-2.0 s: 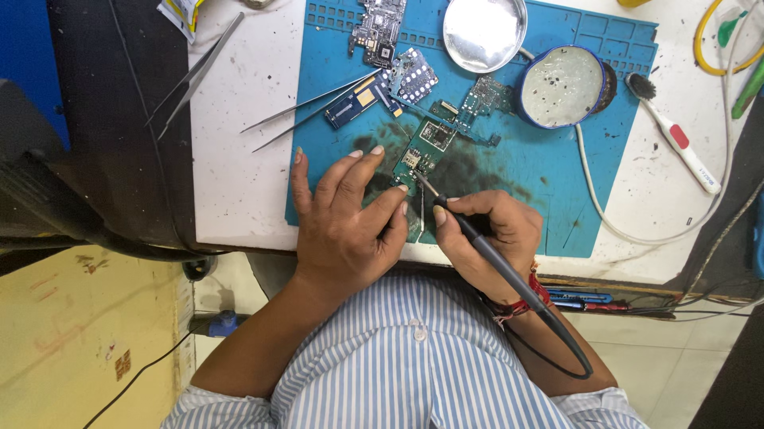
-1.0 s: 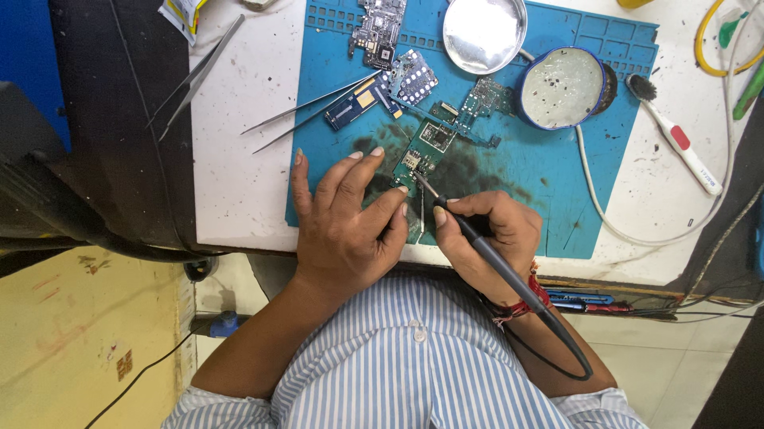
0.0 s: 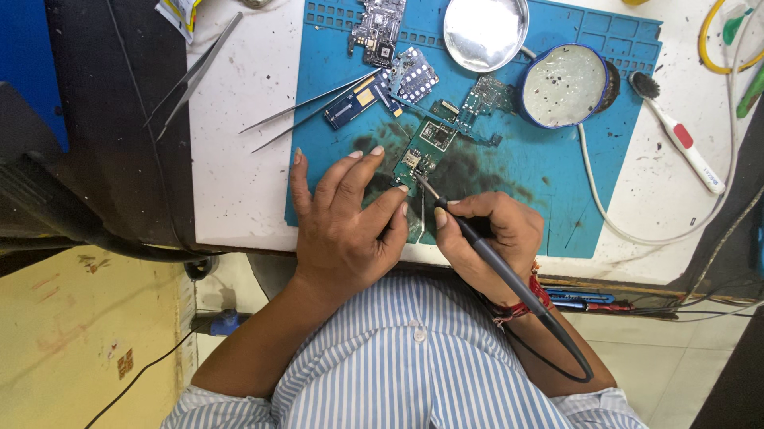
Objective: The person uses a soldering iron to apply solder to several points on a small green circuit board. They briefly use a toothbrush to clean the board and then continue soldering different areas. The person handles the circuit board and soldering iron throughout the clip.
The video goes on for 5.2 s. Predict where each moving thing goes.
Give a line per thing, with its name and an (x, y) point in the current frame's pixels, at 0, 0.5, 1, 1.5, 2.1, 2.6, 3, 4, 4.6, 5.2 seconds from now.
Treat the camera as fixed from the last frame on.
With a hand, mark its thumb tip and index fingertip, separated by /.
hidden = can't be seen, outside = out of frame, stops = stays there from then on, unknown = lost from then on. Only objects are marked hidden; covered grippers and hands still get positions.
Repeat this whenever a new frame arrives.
grey soldering iron: (480, 244) (480, 227) (464, 222) (517, 215) (470, 214) (496, 224) (503, 238) (497, 251) (490, 249) (493, 257)
small green circuit board: (424, 149) (422, 130) (406, 121) (448, 126) (428, 159) (426, 157) (430, 170) (436, 194) (429, 192) (434, 201)
left hand: (401, 210)/(396, 196) (398, 196)/(396, 179) (384, 191)/(380, 174) (420, 187)/(416, 172) (417, 212)/(417, 185) (427, 219)/(418, 182) (412, 196)/(442, 153) (436, 209)/(432, 196) (431, 208)/(427, 197) (436, 217)/(430, 206)
right hand: (440, 212)/(455, 208) (439, 195)/(454, 189) (427, 191)/(442, 186) (479, 183)/(489, 171) (450, 192)/(451, 164) (476, 202)/(476, 180) (477, 206)/(489, 206) (468, 222)/(480, 222) (461, 222)/(471, 220) (465, 229)/(474, 229)

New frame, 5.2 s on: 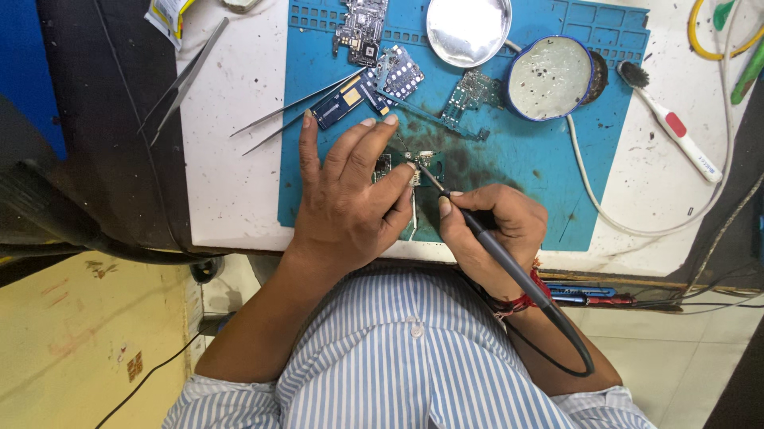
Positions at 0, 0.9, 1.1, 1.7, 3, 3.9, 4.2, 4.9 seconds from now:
grey soldering iron: (483, 236) (485, 239) (485, 239) (482, 239) (481, 240) (488, 241) (508, 239) (508, 241)
left hand: (412, 188)/(404, 174) (414, 191)/(408, 178) (415, 191)/(406, 180) (412, 192)/(404, 179) (410, 192)/(403, 180) (404, 190)/(400, 177) (404, 196)/(401, 174) (407, 187)/(399, 159)
right hand: (447, 202)/(459, 201) (450, 206)/(462, 205) (448, 205)/(462, 204) (447, 205)/(460, 204) (445, 208)/(457, 205) (455, 205)/(470, 205) (483, 212)/(495, 215) (480, 204)/(491, 207)

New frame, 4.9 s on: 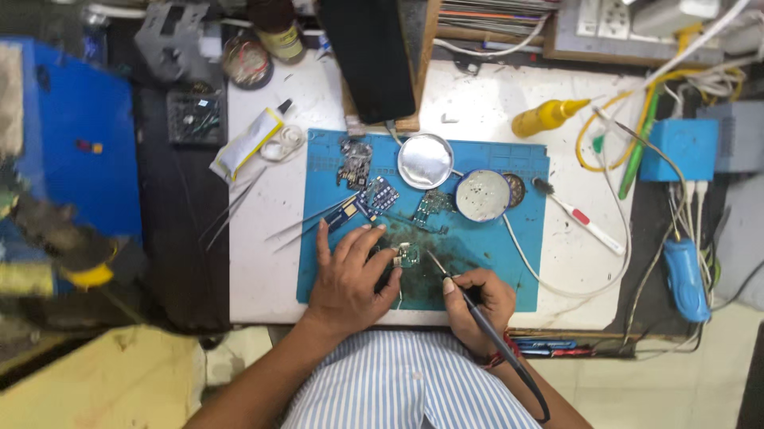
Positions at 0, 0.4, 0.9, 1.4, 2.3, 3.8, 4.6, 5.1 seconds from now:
grey soldering iron: (472, 309) (476, 299) (432, 288) (141, 69) (115, 88) stops
small green circuit board: (400, 254) (397, 246) (380, 256) (358, 266) (358, 266) (375, 256) (374, 254) (382, 252)
white and red toothbrush: (579, 216) (579, 216) (579, 216) (579, 216) (579, 216) (409, 260) (415, 263) (467, 277)
left hand: (397, 273)/(390, 253) (396, 261)/(388, 235) (397, 287)/(399, 266) (277, 294)/(279, 272) (351, 307)/(347, 287) (377, 266)/(373, 242) (376, 266)/(372, 242) (386, 267)/(383, 236)
right hand: (451, 281)/(459, 282) (452, 269)/(459, 267) (410, 256)/(429, 253) (134, 59)/(143, 43) (221, 169)/(228, 136) (426, 299)/(414, 263) (430, 303)/(415, 261) (469, 301)/(473, 279)

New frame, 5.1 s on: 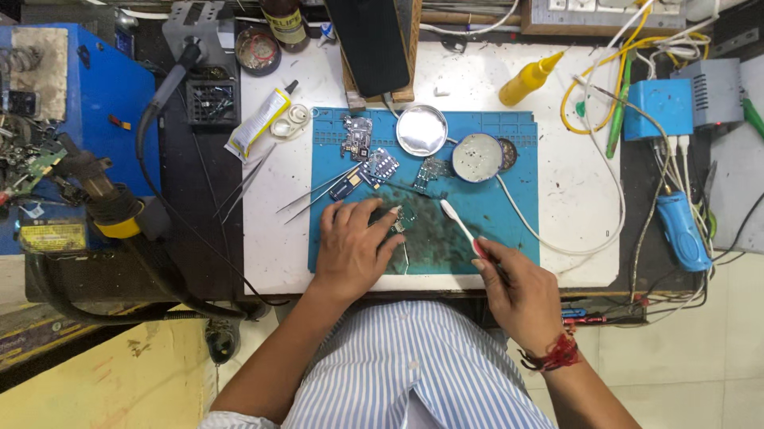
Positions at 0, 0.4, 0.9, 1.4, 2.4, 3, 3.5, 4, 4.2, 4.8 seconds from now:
small green circuit board: (395, 220) (385, 221) (380, 217) (379, 218) (383, 221) (399, 217) (398, 215) stops
white and red toothbrush: (475, 244) (449, 248) (421, 250) (430, 254) (436, 259) (446, 249) (414, 239) (422, 256) (413, 245) (406, 235)
left hand: (399, 239)/(395, 212) (383, 242)/(385, 222) (392, 252)/(385, 239) (391, 252)/(384, 238) (392, 255)/(388, 239) (380, 240)/(382, 199) (387, 235)/(377, 213) stops
right hand: (479, 265)/(480, 245) (458, 265)/(452, 248) (437, 275)/(428, 256) (441, 277)/(432, 254) (452, 278)/(439, 255) (455, 265)/(450, 250) (432, 270)/(419, 242) (438, 285)/(420, 249) (432, 277)/(419, 245) (427, 268)/(415, 239)

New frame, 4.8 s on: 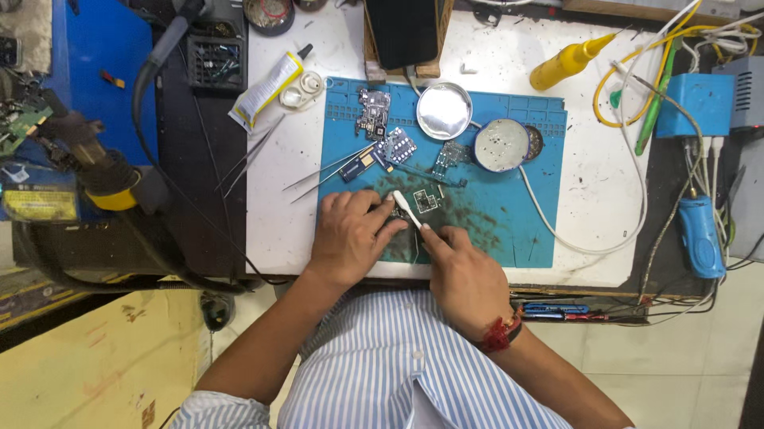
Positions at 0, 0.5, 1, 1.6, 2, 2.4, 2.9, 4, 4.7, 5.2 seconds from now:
grey soldering iron: (178, 27) (178, 27) (178, 27) (178, 38) (454, 244) (546, 193) (457, 246) (452, 254) stops
white and red toothbrush: (424, 230) (555, 191) (574, 169) stops
left hand: (403, 227)/(393, 201) (402, 227)/(392, 199) (386, 216)/(371, 180) (167, 60)/(166, 24) (461, 281)/(468, 265) (467, 397)/(493, 371) (395, 230)/(391, 213) (395, 226)/(394, 210) stops
right hand: (441, 264)/(430, 233) (557, 212)/(557, 196) (549, 194)/(562, 177) (500, 225)/(513, 216) (448, 254)/(457, 230) (548, 191)/(555, 181) (441, 238)/(446, 226) (431, 236)/(440, 237) stops

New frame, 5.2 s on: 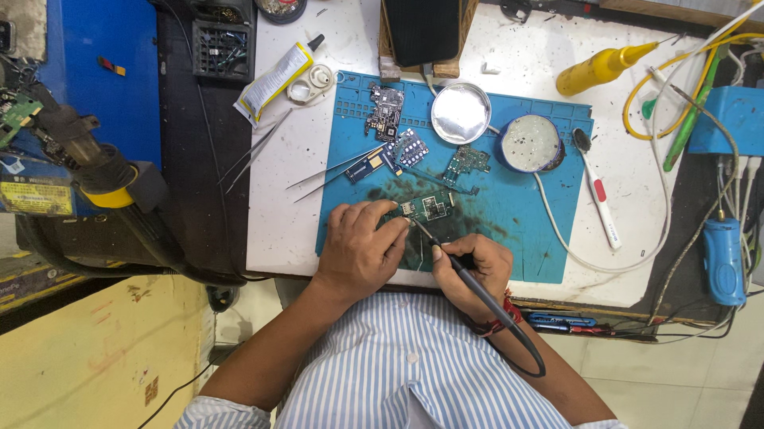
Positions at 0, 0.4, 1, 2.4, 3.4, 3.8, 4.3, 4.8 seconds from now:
grey soldering iron: (458, 268) (458, 269) (458, 270) (466, 260) (459, 246) (460, 248) (456, 248) (453, 249)
left hand: (404, 234)/(402, 221) (404, 236)/(402, 221) (404, 237)/(402, 222) (403, 235)/(402, 220) (396, 228)/(398, 212) (399, 226)/(399, 212) (399, 225)/(398, 206) (397, 228)/(400, 205)
right hand: (438, 249)/(448, 250) (439, 250)/(448, 251) (439, 251)/(447, 250) (447, 244)/(453, 236) (439, 240)/(455, 208) (435, 228)/(443, 225) (432, 231)/(437, 228) (430, 231)/(435, 229)

